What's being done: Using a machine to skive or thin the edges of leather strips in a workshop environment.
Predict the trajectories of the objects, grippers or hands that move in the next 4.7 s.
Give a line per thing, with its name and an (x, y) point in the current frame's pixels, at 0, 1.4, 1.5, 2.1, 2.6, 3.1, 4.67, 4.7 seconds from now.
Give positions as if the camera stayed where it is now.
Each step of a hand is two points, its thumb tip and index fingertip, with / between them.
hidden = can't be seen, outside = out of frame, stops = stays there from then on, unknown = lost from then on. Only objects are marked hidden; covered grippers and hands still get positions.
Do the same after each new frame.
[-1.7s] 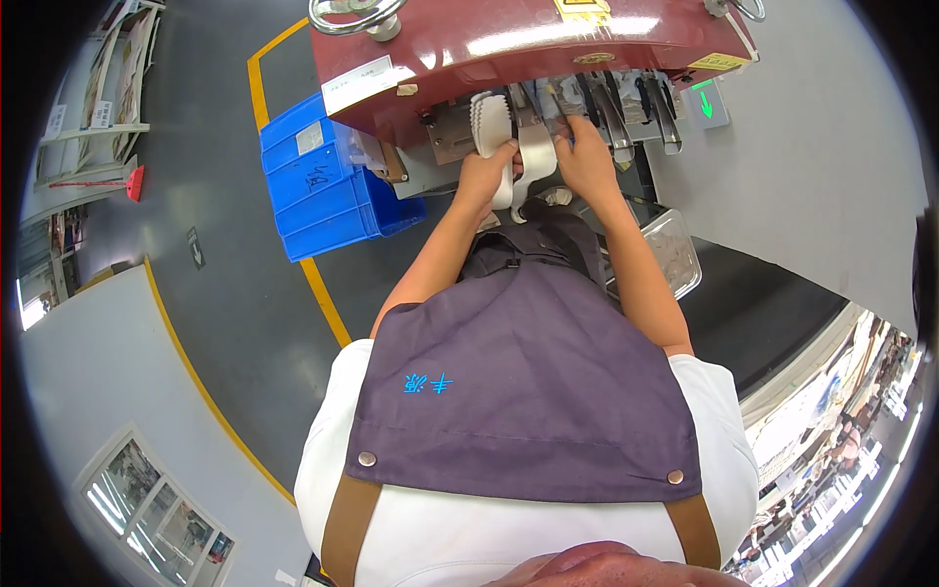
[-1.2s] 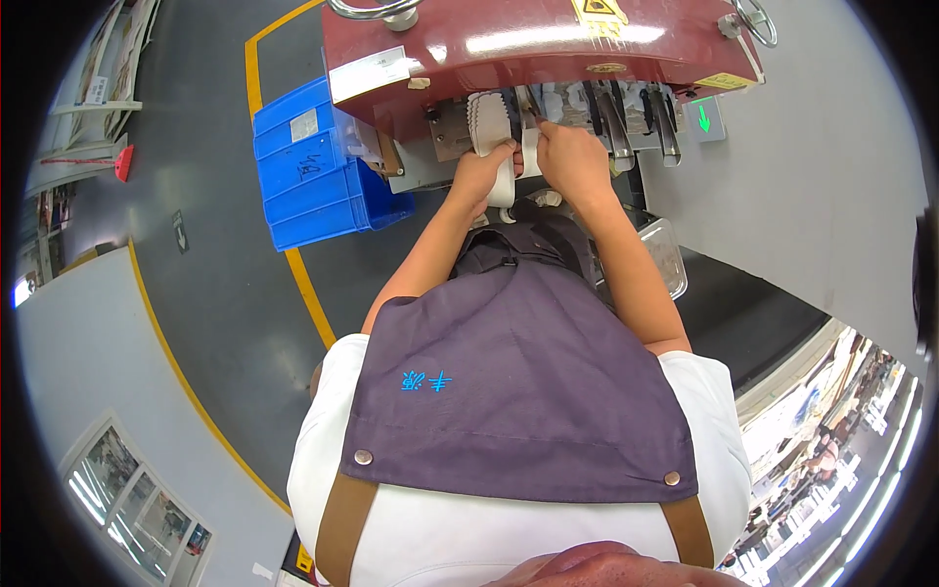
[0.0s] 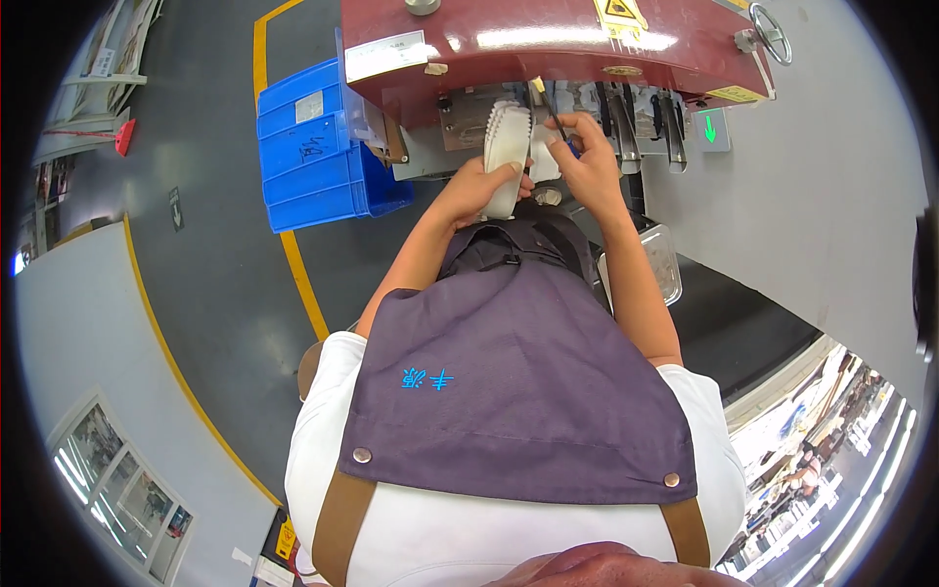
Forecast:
thin brush with blue handle: (556, 120) (545, 162) (566, 191) (699, 193) (688, 195) (639, 163) (558, 140) (559, 139)
bunch of white-backed leather strips: (506, 153) (495, 157) (485, 161) (439, 165) (445, 167) (471, 159) (511, 135) (512, 134)
white-backed brown leather strip: hidden (523, 192) (544, 197) (614, 229) (634, 237) (610, 190) (541, 169) (541, 169)
left hand: (518, 165)/(527, 167) (503, 163)/(531, 166) (489, 154)/(512, 153) (425, 151)/(438, 139) (467, 186)/(468, 195) (496, 164)/(495, 173) (530, 152)/(523, 159) (530, 152)/(523, 159)
right hand: (551, 135)/(554, 126) (534, 191)/(529, 182) (550, 206)/(546, 196) (681, 207)/(671, 204) (671, 215)/(661, 206) (618, 182)/(613, 190) (550, 143)/(553, 158) (551, 148)/(553, 162)

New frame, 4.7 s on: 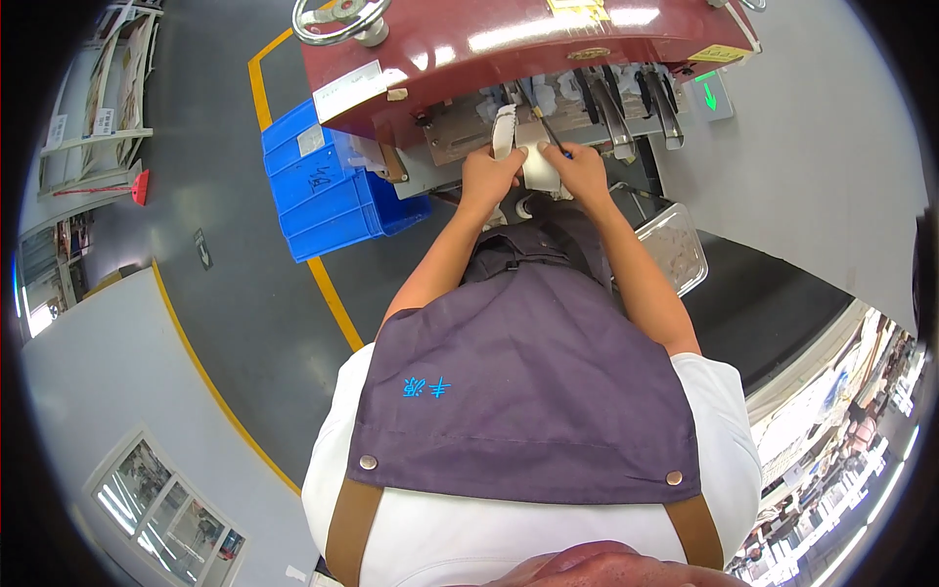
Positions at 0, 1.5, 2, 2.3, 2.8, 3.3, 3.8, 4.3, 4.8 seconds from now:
thin brush with blue handle: (552, 134) (540, 110) (530, 111) (530, 107) (542, 115) (541, 116) (559, 166) (578, 147) (563, 140)
bunch of white-backed leather strips: (503, 136) (489, 127) (491, 130) (497, 133) (485, 138) (507, 167) (495, 158) (504, 162) (500, 152)
white-backed brown leather strip: (538, 167) (536, 149) (531, 149) (530, 144) (533, 137) (534, 144) (534, 144) hidden hidden
white-backed brown leather strip: hidden hidden hidden hidden hidden hidden (541, 179) (564, 180) (551, 177)
left hand: (524, 152)/(520, 160) (506, 128)/(511, 137) (507, 129)/(510, 136) (514, 133)/(515, 137) (503, 139)/(507, 143) (526, 173)/(536, 184) (503, 166)/(519, 152) (529, 168)/(525, 166) (523, 148)/(522, 158)
right hand: (544, 144)/(551, 158) (553, 127)/(552, 114) (548, 132)/(541, 122) (543, 128)/(538, 119) (560, 135)/(556, 132) (525, 147)/(523, 125) (539, 188)/(538, 182) (568, 169)/(569, 179) (550, 152)/(549, 166)

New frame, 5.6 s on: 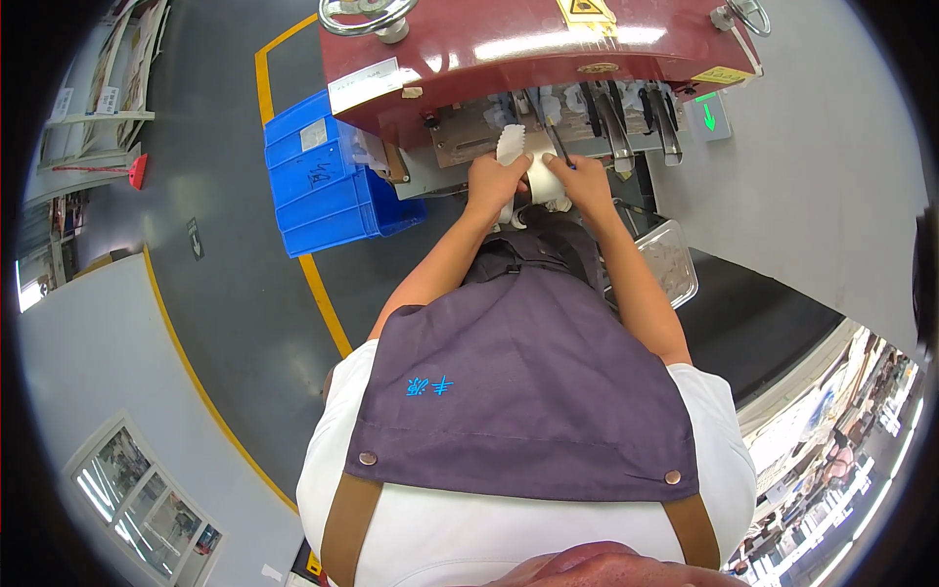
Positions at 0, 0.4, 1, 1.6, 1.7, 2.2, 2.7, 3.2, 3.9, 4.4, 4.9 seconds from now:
thin brush with blue handle: (558, 144) (555, 136) (554, 116) (539, 115) (536, 118) (533, 110) (562, 146) (553, 168) (568, 179) (569, 149) (555, 132)
bunch of white-backed leather strips: (509, 148) (514, 146) (504, 143) (508, 140) (508, 142) (508, 144) (501, 153) (518, 171) (548, 186) (554, 185) (542, 171)
white-backed brown leather strip: (543, 178) (539, 171) (529, 155) (511, 144) (509, 148) (519, 159) (523, 155) (545, 144) (545, 144) hidden hidden
left hand: (528, 156)/(525, 166) (533, 154)/(526, 167) (527, 147)/(524, 157) (529, 151)/(530, 156) (529, 151)/(529, 156) (531, 152)/(528, 156) (508, 146)/(519, 160) (511, 146)/(532, 165) (537, 172)/(540, 188) (533, 149)/(539, 166) (535, 160)/(531, 177)
right hand: (548, 156)/(553, 172) (541, 143)/(549, 156) (558, 130)/(560, 120) (541, 135)/(539, 128) (538, 134)/(535, 124) (539, 126)/(532, 106) (546, 165)/(551, 162) (536, 185)/(539, 192) (556, 193)/(560, 206) (556, 162)/(554, 180) (544, 143)/(555, 156)

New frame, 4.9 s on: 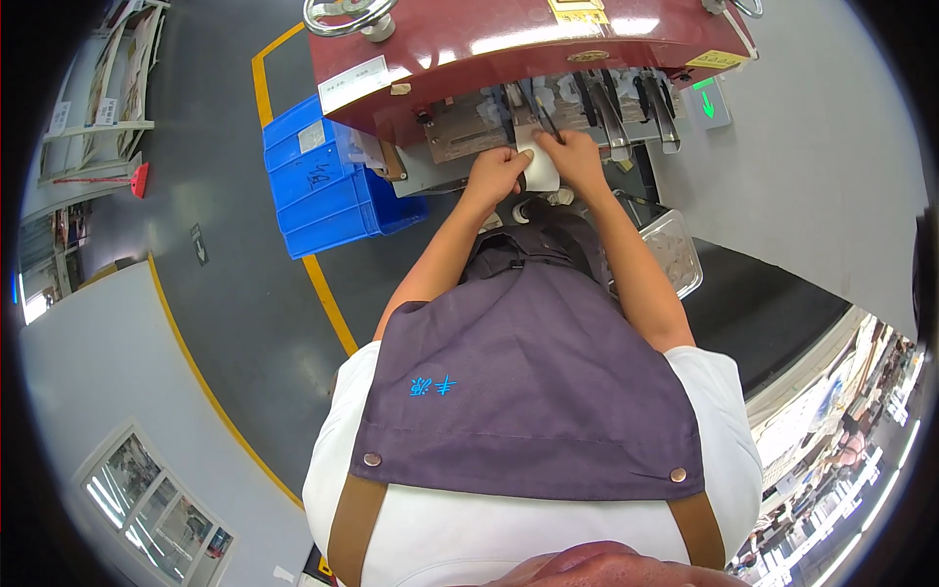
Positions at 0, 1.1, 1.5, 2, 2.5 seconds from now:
thin brush with blue handle: (550, 125) (535, 105) (531, 105) (550, 139) outside
bunch of white-backed leather strips: (538, 164) (530, 152) (530, 154) (533, 155) (519, 137)
left hand: (531, 153)/(527, 171) (515, 126)/(518, 149) (518, 124)/(520, 152) (509, 135)/(508, 157) (325, 85)/(329, 95)
right hand: (539, 136)/(551, 149) (544, 124)/(541, 116) (536, 122)/(540, 124) (569, 157)/(560, 136) outside

